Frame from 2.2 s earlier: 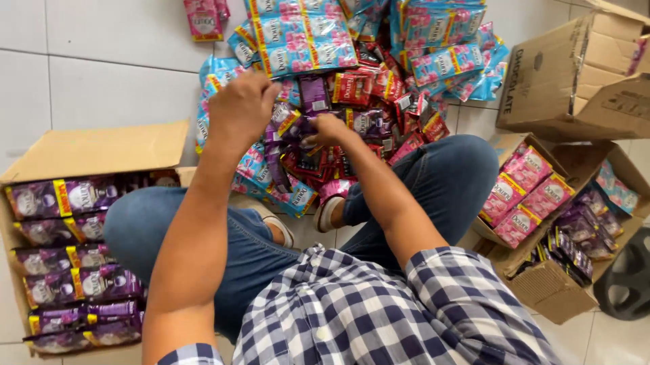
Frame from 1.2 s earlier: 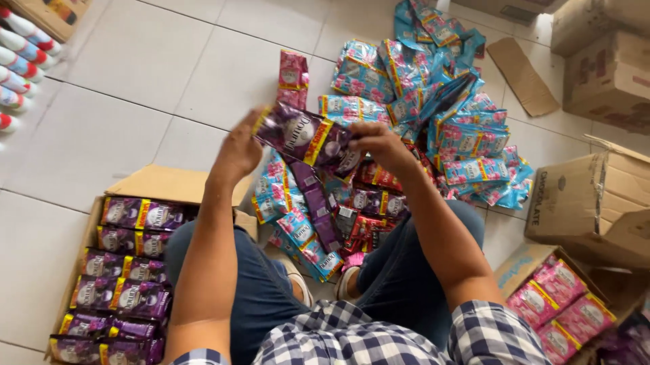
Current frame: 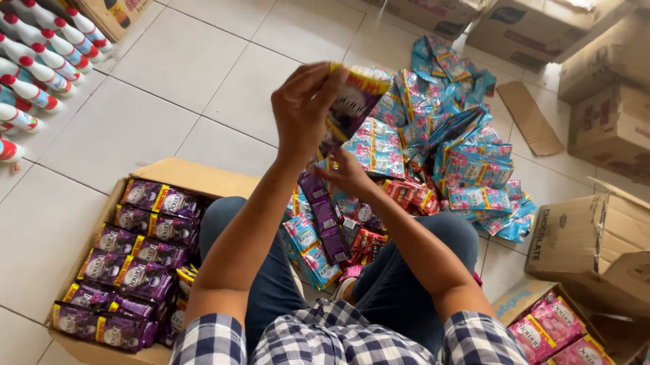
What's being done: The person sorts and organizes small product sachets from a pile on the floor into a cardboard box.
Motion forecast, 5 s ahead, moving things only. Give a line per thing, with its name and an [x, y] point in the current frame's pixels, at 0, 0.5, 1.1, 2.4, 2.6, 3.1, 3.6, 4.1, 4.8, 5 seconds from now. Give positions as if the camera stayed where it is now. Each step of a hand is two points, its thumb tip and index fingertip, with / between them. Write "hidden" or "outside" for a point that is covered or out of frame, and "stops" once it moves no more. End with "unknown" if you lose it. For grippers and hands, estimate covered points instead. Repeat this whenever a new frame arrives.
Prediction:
long purple Downy sachet strip: [330, 147] [324, 129] [324, 182] [303, 193] [313, 219] [316, 194] [229, 216] [283, 253] [195, 193] [158, 225]
left hand: [340, 75]/[341, 70] outside [304, 157]/[303, 154] [271, 150]/[286, 143] [289, 195]/[301, 186] [284, 165]/[290, 152] [134, 206]/[155, 199] [214, 240]/[226, 251] [148, 154]/[167, 155] [86, 197]/[90, 185]
right hand: [314, 177]/[324, 154] [310, 180]/[305, 168] [360, 168]/[349, 159] [344, 189]/[331, 171] [350, 180]/[336, 165] [344, 172]/[336, 162] [300, 200]/[291, 190] [334, 159]/[324, 154] [232, 245]/[205, 171] [168, 229]/[154, 193]

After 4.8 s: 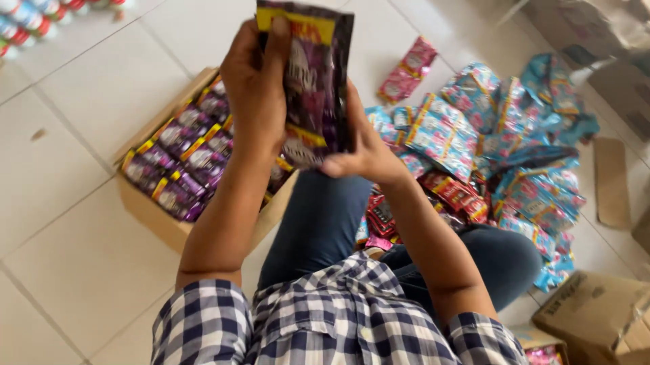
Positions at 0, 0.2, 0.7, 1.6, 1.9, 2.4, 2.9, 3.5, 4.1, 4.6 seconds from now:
long purple Downy sachet strip: [308, 89] [244, 113] [254, 148] hidden hidden hidden hidden hidden hidden hidden
purple Downy sachet strip: [446, 213] [446, 213] [446, 213] [446, 213] [439, 187] [421, 179] [448, 140] [462, 71] [406, 84] [402, 93]
left hand: [281, 28]/[293, 39] [200, 52]/[201, 44] [260, 148]/[254, 132] [360, 68]/[353, 69] [457, 132]/[444, 135] [405, 174]/[399, 171] [432, 156]/[425, 148] [432, 75]/[438, 80] [390, 62]/[388, 55] [392, 81]/[396, 71]
right hand: [327, 157]/[328, 70] [250, 122]/[248, 82] [279, 114]/[288, 88] [441, 110]/[436, 115] [417, 175]/[425, 165] [414, 189]/[430, 183] [446, 145]/[447, 135] [452, 97]/[457, 88] [419, 135]/[410, 146] [458, 125]/[418, 120]

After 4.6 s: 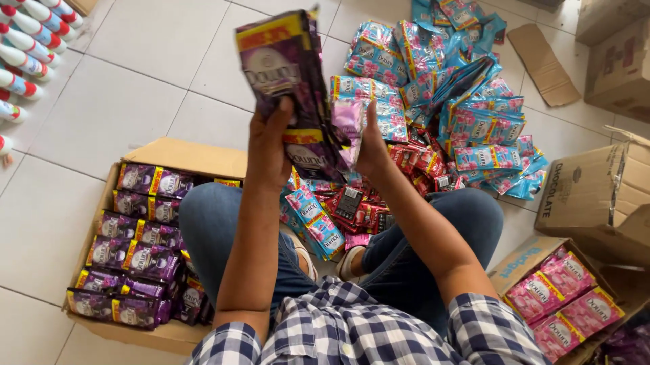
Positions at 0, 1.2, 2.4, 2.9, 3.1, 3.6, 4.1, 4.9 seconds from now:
purple Downy sachet strip: [300, 106] [149, 233] [228, 225] [224, 246] hidden hidden hidden hidden
blue floral Downy sachet strip: [315, 222] [315, 222] [315, 222] [315, 222] [315, 222] [315, 222] [326, 208] [342, 189]
left hand: [281, 103]/[282, 90] [160, 241]/[138, 219] [230, 237]/[201, 230] [219, 214]/[214, 217] [207, 119]/[205, 116] [350, 127]/[343, 129] [341, 118]/[335, 118] [342, 123]/[331, 120]
right hand: [375, 103]/[340, 113] [166, 219]/[153, 188] [249, 233]/[226, 229] [306, 122]/[312, 123] [368, 155]/[369, 155] [350, 180]/[351, 170] [321, 215]/[336, 203] [339, 184]/[332, 171]

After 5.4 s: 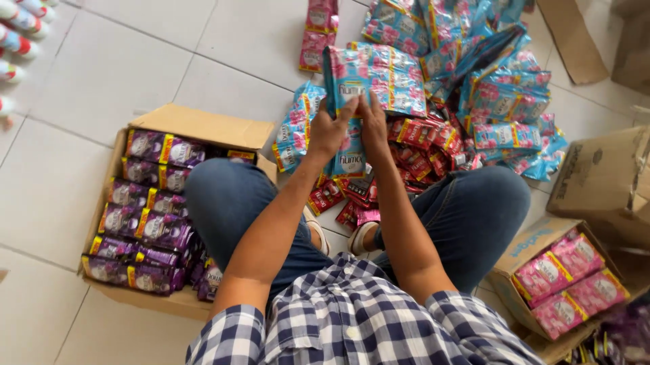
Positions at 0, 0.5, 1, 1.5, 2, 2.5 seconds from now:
blue floral Downy sachet strip: [346, 112] [123, 216] [98, 251] [152, 239] [354, 139] [356, 155]
left hand: [356, 99]/[349, 101] [166, 125]/[170, 96] [129, 214]/[134, 200] [202, 194]/[206, 168] [197, 207]/[196, 210] [130, 334]/[123, 333]
right hand: [361, 104]/[370, 90] [239, 145]/[227, 111] [242, 179]/[239, 171] [247, 193]/[251, 165] [355, 111]/[360, 99] [383, 145]/[411, 142]

